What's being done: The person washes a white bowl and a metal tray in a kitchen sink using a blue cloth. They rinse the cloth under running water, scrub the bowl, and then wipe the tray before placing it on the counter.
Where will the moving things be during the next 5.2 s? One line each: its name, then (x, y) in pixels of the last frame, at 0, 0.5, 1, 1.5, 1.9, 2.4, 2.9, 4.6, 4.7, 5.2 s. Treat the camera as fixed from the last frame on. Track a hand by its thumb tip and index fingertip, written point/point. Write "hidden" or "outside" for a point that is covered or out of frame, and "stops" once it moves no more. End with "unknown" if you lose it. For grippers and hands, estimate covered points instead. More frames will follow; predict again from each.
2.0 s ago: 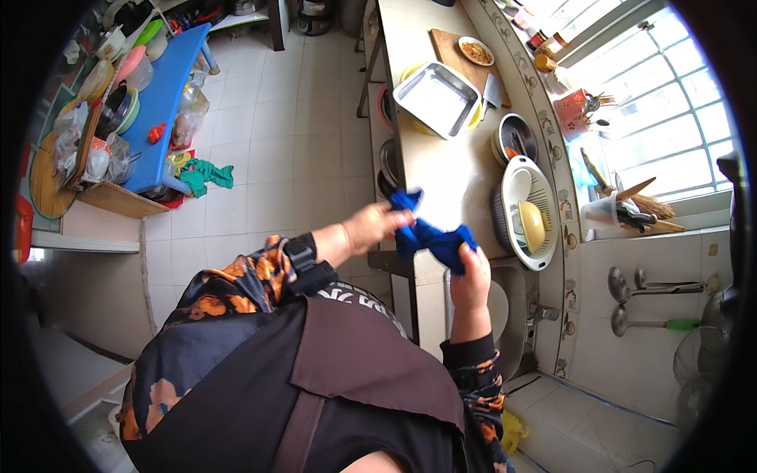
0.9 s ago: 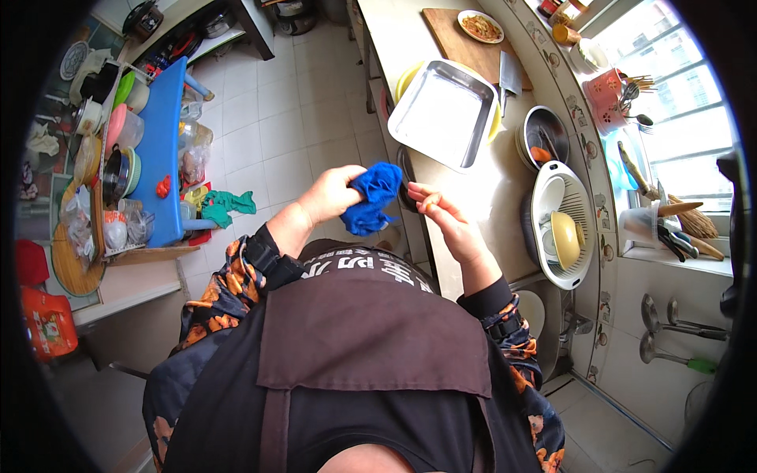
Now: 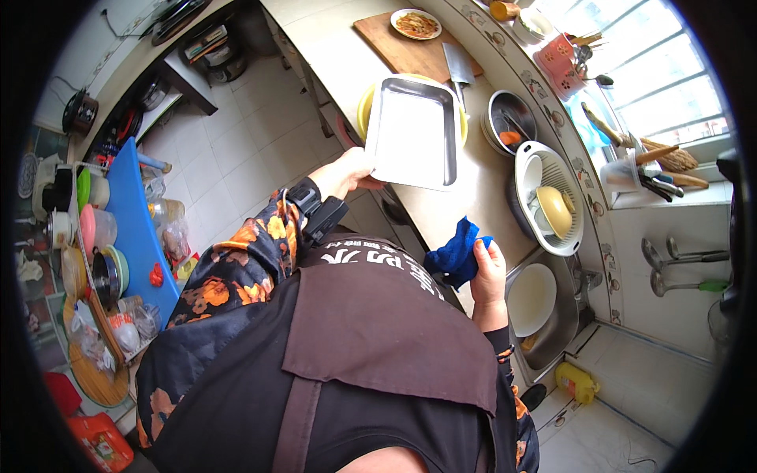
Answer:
blue cloth: (457, 254) (516, 225) (495, 104) (492, 116) (496, 95) (420, 121) (419, 112) (433, 135) (427, 137) (442, 142)
rectangular metal tray: (413, 132) (426, 104) (456, 125) (450, 127) (450, 107) (430, 93) (439, 104) (408, 91) (402, 86) (394, 77)
left hand: (386, 159)/(390, 162) (381, 158)/(395, 125) (405, 177)/(420, 142) (393, 176)/(405, 141) (389, 170)/(401, 134) (374, 163)/(385, 130) (380, 169)/(389, 132) (367, 166)/(362, 115) (365, 161)/(356, 111) (350, 147)/(362, 113)
right hand: (482, 242)/(473, 240) (562, 213)/(554, 200) (474, 144)/(476, 118) (461, 124)/(467, 109) (439, 115)/(459, 77) (422, 161)/(398, 141) (418, 112)/(411, 88) (451, 103)/(450, 111) (435, 108)/(435, 115) (448, 127)/(440, 121)

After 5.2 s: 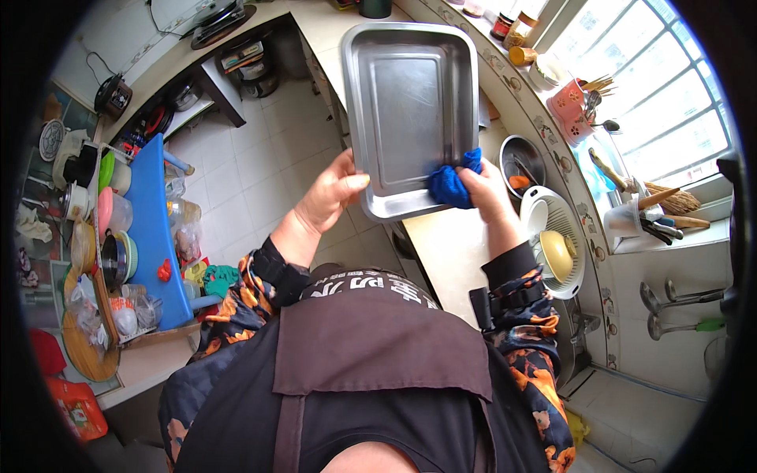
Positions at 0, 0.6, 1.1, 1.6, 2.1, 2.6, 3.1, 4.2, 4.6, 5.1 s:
blue cloth: (452, 182) (462, 134) (395, 159) (416, 164) (433, 131) (501, 179) (527, 194) (446, 80) (403, 115) (406, 102)
rectangular metal tray: (412, 118) (348, 118) (343, 123) (327, 118) (352, 128) (422, 115) (389, 107) (413, 142) (405, 162) (399, 159)
left hand: (366, 182)/(380, 149) (362, 172)/(376, 170) (364, 186)/(372, 187) (346, 166)/(360, 160) (365, 187)/(380, 187) (312, 130)/(350, 142) (335, 152)/(348, 135) (368, 208)/(382, 199) (360, 216)/(368, 209) (348, 228)/(364, 206)
right hand: (458, 168)/(452, 161) (476, 128)/(485, 112) (404, 163)/(405, 159) (421, 184)/(422, 161) (438, 122)/(463, 108) (504, 169)/(520, 159) (538, 191)/(543, 174) (451, 95)/(455, 87) (414, 134)/(415, 116) (417, 123)/(421, 110)

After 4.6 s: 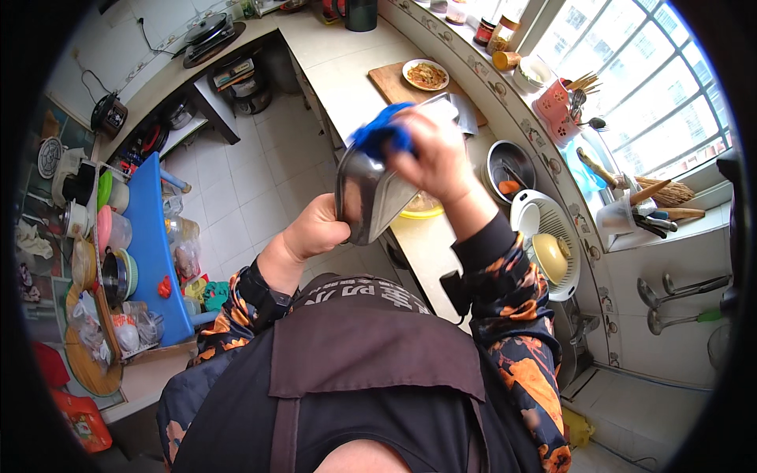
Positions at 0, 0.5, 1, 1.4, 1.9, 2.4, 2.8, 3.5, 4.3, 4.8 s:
blue cloth: (381, 132) (383, 120) (485, 145) (522, 119) (481, 94) (413, 82) (338, 124) (408, 186) (382, 142) (445, 139)
rectangular metal tray: (388, 177) (380, 175) (384, 167) (406, 149) (409, 161) (372, 165) (363, 200) (343, 132) (403, 177) (383, 178)
left hand: (346, 232)/(353, 225) (334, 244)/(348, 223) (316, 239)/(338, 202) (322, 201)/(337, 173) (388, 166)/(389, 153) (331, 161)/(344, 173) (329, 162)/(342, 176) (267, 159)/(297, 134) (358, 165)/(362, 175) (330, 189)/(346, 194)
right hand: (393, 151)/(393, 132) (395, 140)/(399, 126) (482, 123)/(475, 116) (512, 104)/(511, 96) (467, 107)/(471, 99) (415, 99)/(421, 86) (345, 156)/(346, 133) (407, 150)/(408, 145) (384, 168)/(385, 150) (408, 140)/(420, 129)

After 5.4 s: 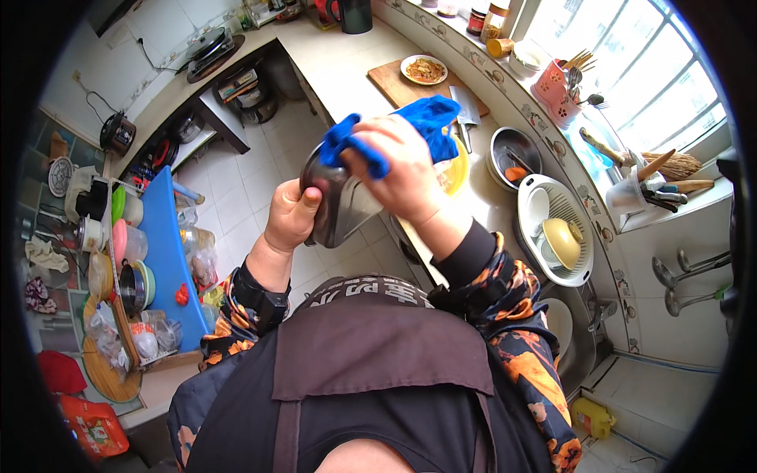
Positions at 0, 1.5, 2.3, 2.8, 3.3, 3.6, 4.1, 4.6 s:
blue cloth: (396, 132) (485, 137) (364, 98) (356, 163) (335, 192) (346, 144) (327, 150) (340, 159)
rectangular metal tray: (355, 189) (373, 128) (356, 185) (364, 182) (355, 182) (351, 181) (352, 182) (363, 185)
left hand: (313, 191)/(333, 188) (281, 168)/(288, 166) (345, 215)/(354, 204) (357, 225)/(363, 217) (338, 225)/(347, 210) (333, 220)/(336, 193) (332, 228)/(339, 200) (344, 226)/(351, 210)
right hand: (348, 156)/(356, 142) (458, 124)/(454, 136) (383, 66)/(370, 70) (353, 180)/(349, 145) (350, 207)/(319, 190) (361, 155)/(348, 133) (345, 167)/(325, 148) (347, 170)/(324, 152)

